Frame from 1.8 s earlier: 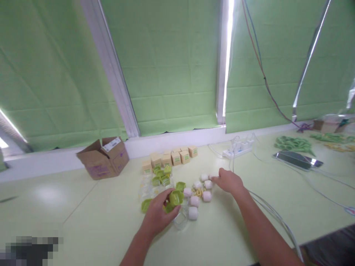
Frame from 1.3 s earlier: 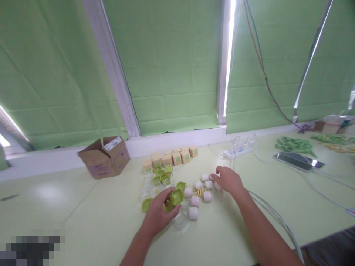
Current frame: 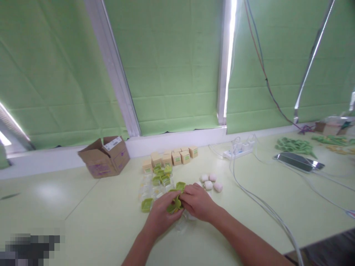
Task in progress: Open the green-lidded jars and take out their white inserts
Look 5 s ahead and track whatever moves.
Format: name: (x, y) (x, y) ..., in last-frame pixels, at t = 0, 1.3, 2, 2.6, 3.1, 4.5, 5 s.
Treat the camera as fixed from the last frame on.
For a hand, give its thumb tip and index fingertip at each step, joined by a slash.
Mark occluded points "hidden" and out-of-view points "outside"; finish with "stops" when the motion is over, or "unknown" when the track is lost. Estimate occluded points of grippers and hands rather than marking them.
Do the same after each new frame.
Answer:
green square jar lid: (176, 202) (176, 204) (177, 205) (166, 198) (163, 218) (142, 222) (142, 222)
left hand: (179, 208)/(180, 193) (178, 211)/(181, 194) (178, 212)/(181, 196) (166, 204)/(167, 189) (157, 227)/(166, 209) (162, 200)/(161, 205) (162, 201)/(161, 204)
right hand: (181, 202)/(181, 201) (182, 203)/(181, 201) (186, 203)/(186, 203) (202, 185)/(204, 189) (200, 185)/(203, 186) (169, 175)/(171, 171) (171, 176)/(170, 170)

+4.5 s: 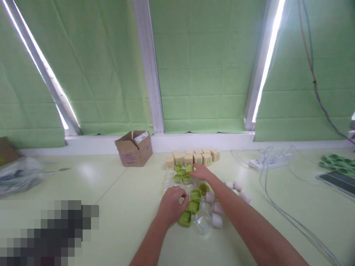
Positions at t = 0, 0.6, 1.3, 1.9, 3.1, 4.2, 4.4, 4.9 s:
green square jar lid: (189, 169) (190, 170) (203, 198) (206, 199) (215, 185) (210, 200) (206, 198) (205, 200)
clear plastic jar: hidden (191, 176) (197, 204) (198, 204) (190, 213) hidden hidden hidden
white cylindrical insert: hidden hidden hidden hidden (229, 194) (224, 209) (223, 203) (225, 201)
left hand: (186, 196)/(185, 200) (187, 197)/(185, 200) (203, 209)/(201, 189) (204, 211)/(203, 192) (188, 226)/(195, 207) (203, 215)/(208, 197) (205, 214)/(205, 195) (204, 213)/(205, 194)
right hand: (190, 173)/(192, 169) (192, 174)/(191, 168) (210, 209)/(199, 192) (210, 197)/(206, 199) (219, 181)/(216, 184) (210, 192)/(208, 200) (212, 193)/(206, 196) (206, 213)/(202, 196)

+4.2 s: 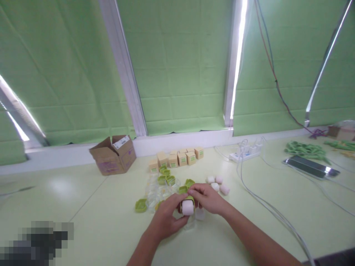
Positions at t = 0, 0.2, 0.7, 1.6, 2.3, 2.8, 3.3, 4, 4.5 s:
white cylindrical insert: (188, 208) (186, 203) (188, 200) (187, 204) (196, 190) (215, 198) (215, 203) stops
left hand: (184, 215)/(188, 197) (186, 213)/(186, 195) (185, 213)/(186, 193) (181, 203)/(184, 203) (183, 209)/(182, 195) (183, 208)/(181, 195) (183, 208)/(182, 194) (183, 207)/(185, 190) (185, 210)/(187, 194)
right hand: (189, 192)/(189, 199) (191, 192)/(186, 196) (184, 213)/(181, 197) (182, 213)/(181, 200) (192, 195)/(192, 188) (216, 195)/(221, 193) (221, 198)/(225, 195) (191, 202)/(188, 201) (188, 201)/(190, 204)

